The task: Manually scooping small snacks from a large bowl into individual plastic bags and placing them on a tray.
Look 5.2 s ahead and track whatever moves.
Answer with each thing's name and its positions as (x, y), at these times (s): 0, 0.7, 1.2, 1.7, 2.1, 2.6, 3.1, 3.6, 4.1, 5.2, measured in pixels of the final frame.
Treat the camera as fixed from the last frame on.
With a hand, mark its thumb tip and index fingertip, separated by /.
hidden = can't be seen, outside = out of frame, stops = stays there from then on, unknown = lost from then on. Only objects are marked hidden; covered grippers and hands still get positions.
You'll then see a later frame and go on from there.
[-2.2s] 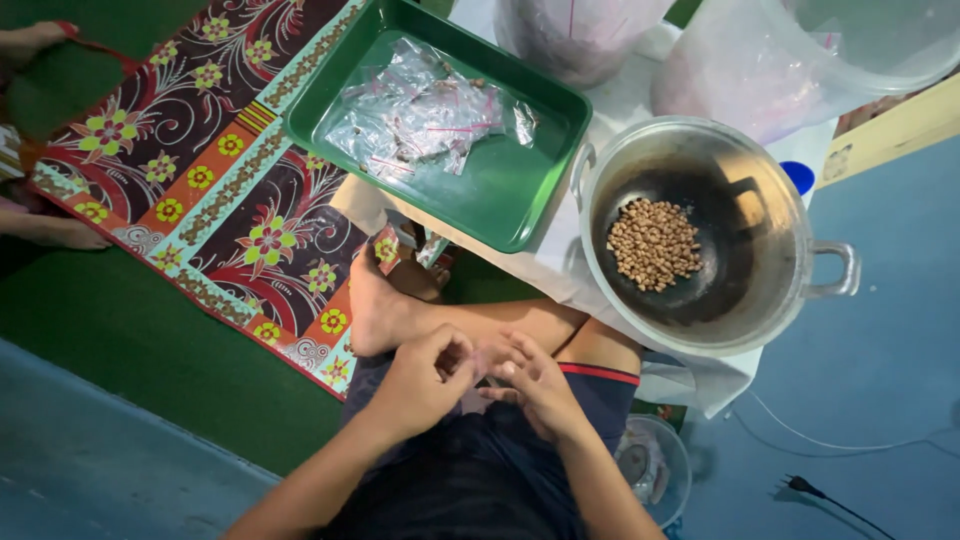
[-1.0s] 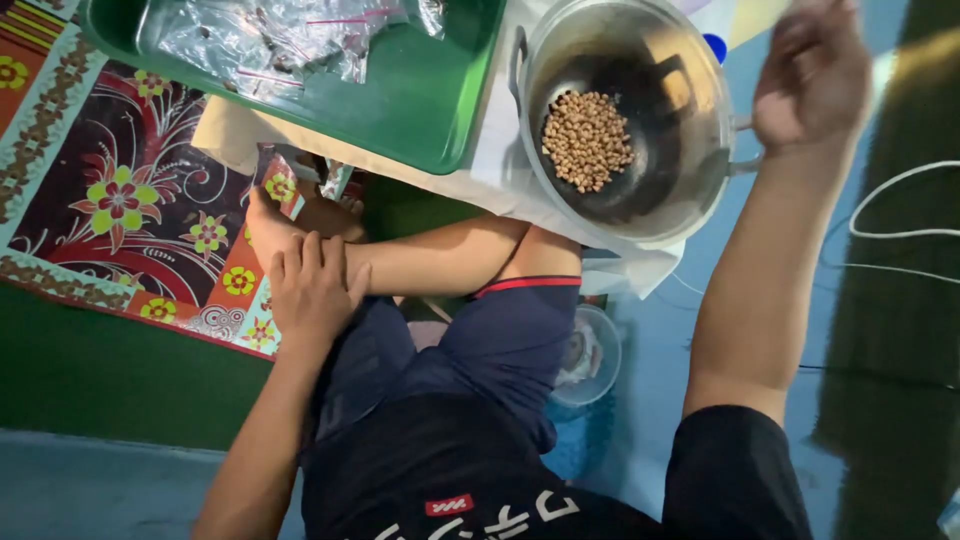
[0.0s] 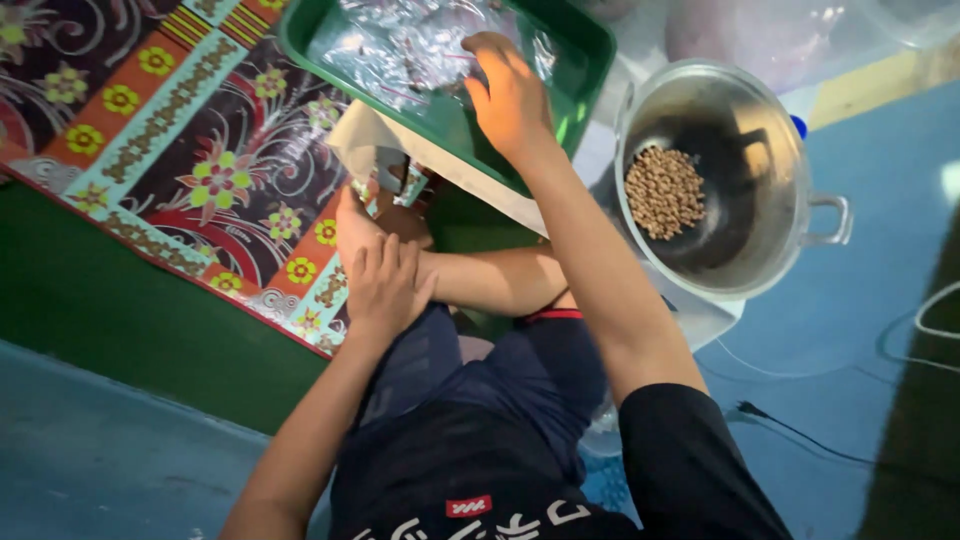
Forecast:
small clear zip bag: hidden (482, 290) (500, 310) (485, 323) (505, 320) (505, 322) (830, 220) (771, 78) hidden hidden
left hand: (432, 269)/(408, 238) (385, 287)/(385, 256) (491, 312)/(484, 307) (478, 340)/(475, 337) (486, 321)/(481, 323) (488, 334)/(486, 324) (433, 267)/(416, 241) (432, 258)/(421, 247) (431, 268)/(425, 257) (437, 270)/(430, 260)
right hand: (475, 85)/(468, 45) (513, 315)/(512, 309) (505, 310)/(518, 283) (492, 331)/(489, 326) (522, 324)/(527, 313) (528, 319)/(517, 309) (885, 275)/(897, 270) (839, 105)/(848, 80) (851, 94)/(856, 56) (515, 98)/(513, 98)

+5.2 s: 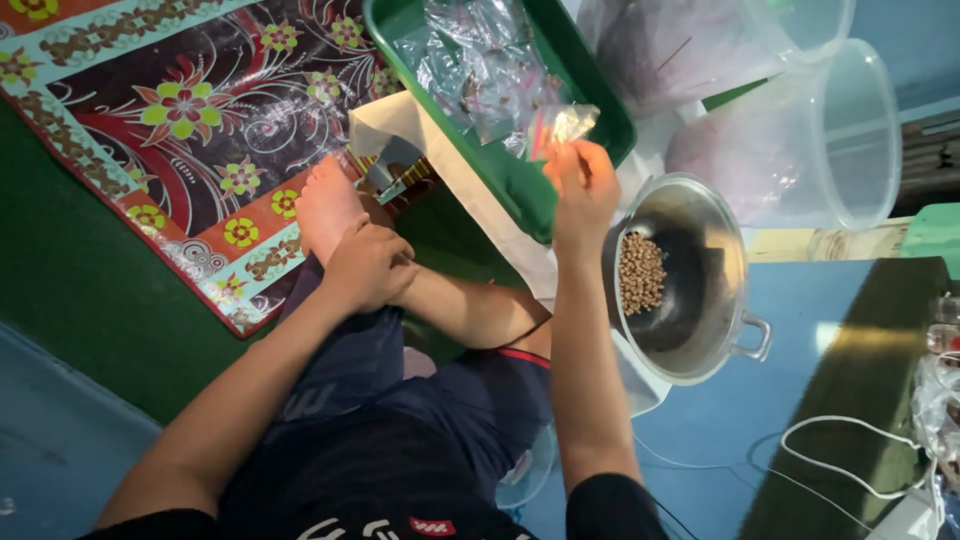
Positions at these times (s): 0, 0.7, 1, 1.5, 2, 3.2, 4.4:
small clear zip bag: (561, 127) (459, 309) (457, 305) (463, 311) (485, 311) (443, 294) (684, 273)
left hand: (412, 272)/(408, 261) (448, 317)/(433, 315) (446, 307)/(437, 305) (448, 315)/(448, 308) (458, 315)/(461, 309) (443, 294)/(438, 296) (426, 256)/(416, 219)
right hand: (564, 155)/(561, 154) (486, 318)/(494, 302) (456, 324)/(477, 292) (463, 328)/(465, 307) (478, 328)/(506, 303) (449, 310)/(457, 309) (711, 282)/(721, 267)

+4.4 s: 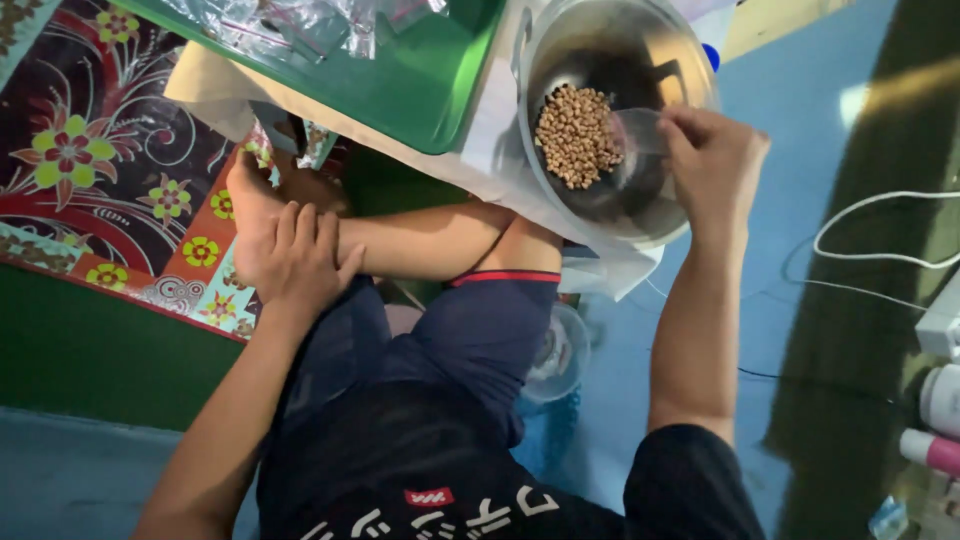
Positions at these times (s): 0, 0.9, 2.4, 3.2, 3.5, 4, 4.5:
small clear zip bag: hidden hidden (414, 300) (415, 300) (408, 297) (410, 286) (469, 279)
left hand: (359, 241)/(327, 209) (360, 252)/(332, 213) (404, 324)/(394, 296) (401, 309)/(399, 306) (407, 298)/(401, 299) (409, 297)/(413, 279) (393, 277)/(383, 259)
right hand: (670, 129)/(676, 107) (683, 58)/(736, 13) (434, 290)/(421, 281) (415, 295)/(408, 293) (413, 298)/(415, 296) (424, 298)/(436, 277) (525, 279)/(525, 275)

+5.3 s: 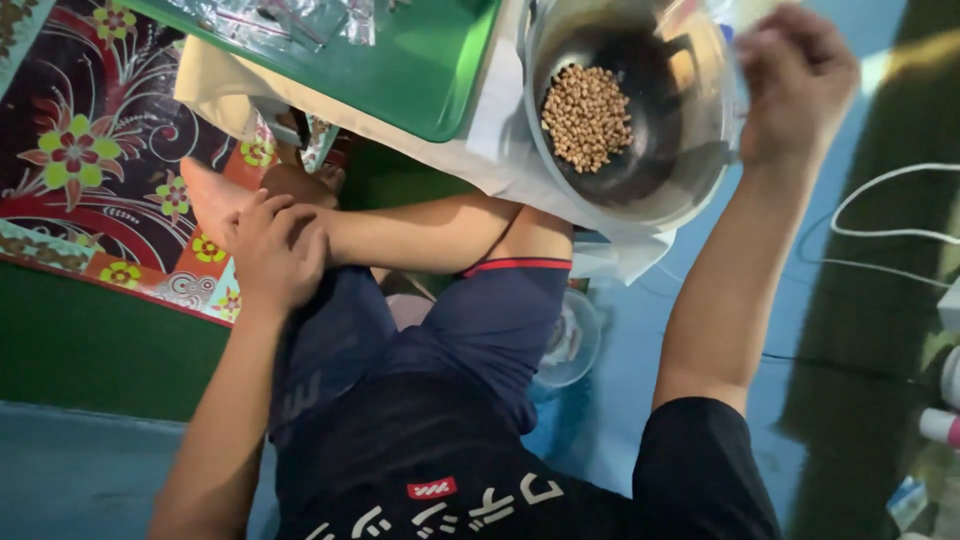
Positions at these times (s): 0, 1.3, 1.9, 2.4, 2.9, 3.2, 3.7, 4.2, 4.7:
small clear zip bag: hidden (370, 19) (420, 303) (419, 273) (441, 284) (437, 286) (440, 278) (453, 293) (774, 158)
left hand: (321, 231)/(313, 212) (323, 246)/(311, 233) (420, 310)/(413, 267) (413, 282)/(393, 246) (429, 293)/(430, 288) (440, 304)/(431, 303) (436, 279)/(424, 280) (441, 308)/(430, 300) (347, 243)/(324, 213)
right hand: (765, 39)/(785, 11) (401, 58)/(402, 59) (444, 285)/(439, 285) (445, 275)/(440, 257) (454, 285)/(468, 267) (448, 294)/(445, 289) (455, 283)/(466, 277) (483, 284)/(474, 276) (851, 214)/(850, 214)

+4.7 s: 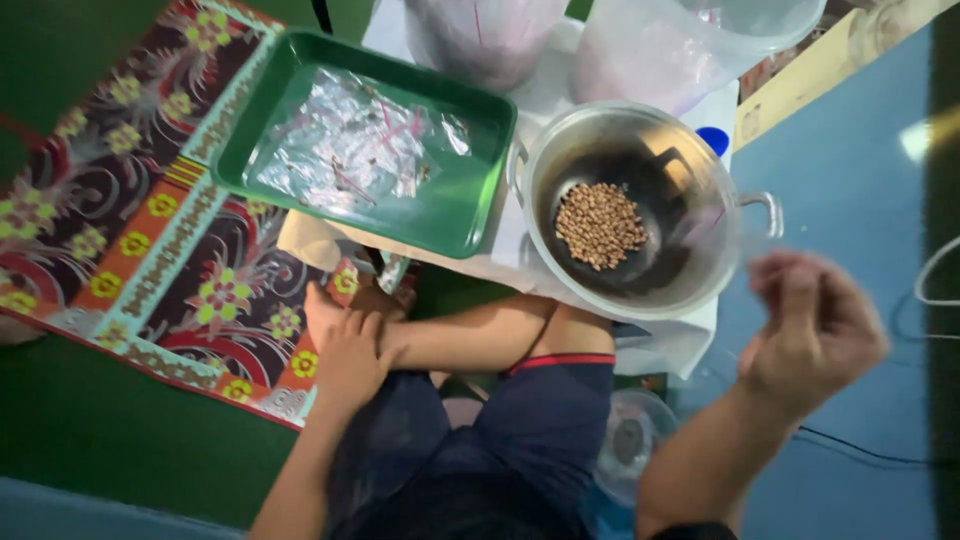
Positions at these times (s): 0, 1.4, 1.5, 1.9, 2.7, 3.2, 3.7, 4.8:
small clear zip bag: hidden hidden hidden (406, 191) (451, 370) (456, 381) (47, 284) (233, 305)
left hand: (398, 347)/(380, 324) (396, 338)/(374, 315) (395, 340)/(373, 317) (397, 346)/(373, 320) (402, 347)/(421, 339) (432, 377)/(436, 370) (48, 327)/(48, 318) (262, 328)/(242, 314)
right hand: (789, 266)/(786, 266) (419, 239)/(409, 194) (407, 234)/(398, 198) (422, 206)/(418, 200) (482, 369)/(482, 372) (478, 393)/(473, 379) (501, 354)/(503, 316) (477, 397)/(472, 388)

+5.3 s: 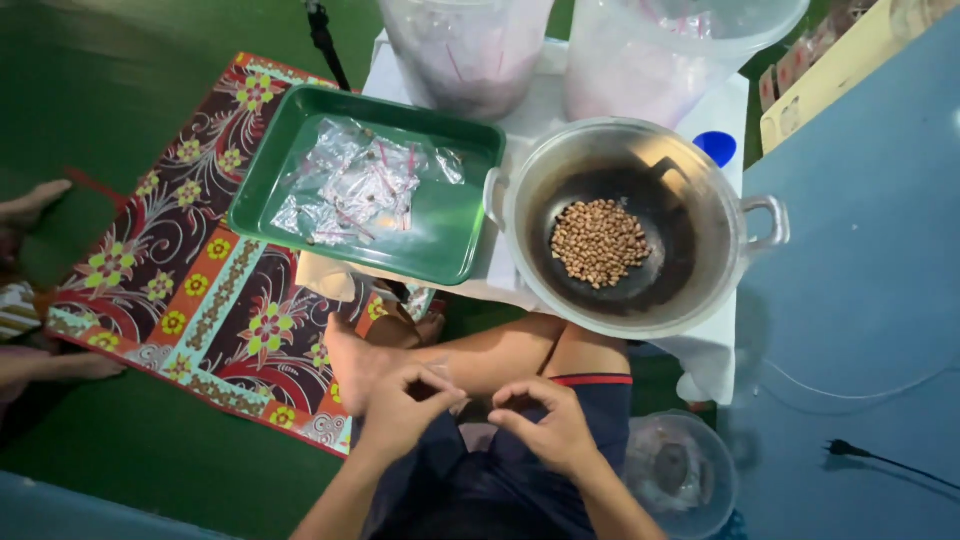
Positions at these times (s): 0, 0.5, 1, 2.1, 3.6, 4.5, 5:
small clear zip bag: (444, 384) (470, 399) (458, 394) (594, 264) hidden hidden hidden
small clear zip bag: hidden hidden hidden hidden hidden (396, 206) (414, 348)
left hand: (455, 398)/(447, 397) (470, 422)/(459, 418) (448, 399)/(443, 407) (252, 337)/(228, 327) (386, 409)/(368, 383) (402, 395)/(364, 365) (404, 406)/(397, 390)
right hand: (496, 418)/(498, 405) (473, 423)/(482, 414) (470, 399)/(469, 396) (650, 270)/(649, 263) (615, 99)/(643, 48) (390, 232)/(392, 229) (431, 348)/(431, 353)

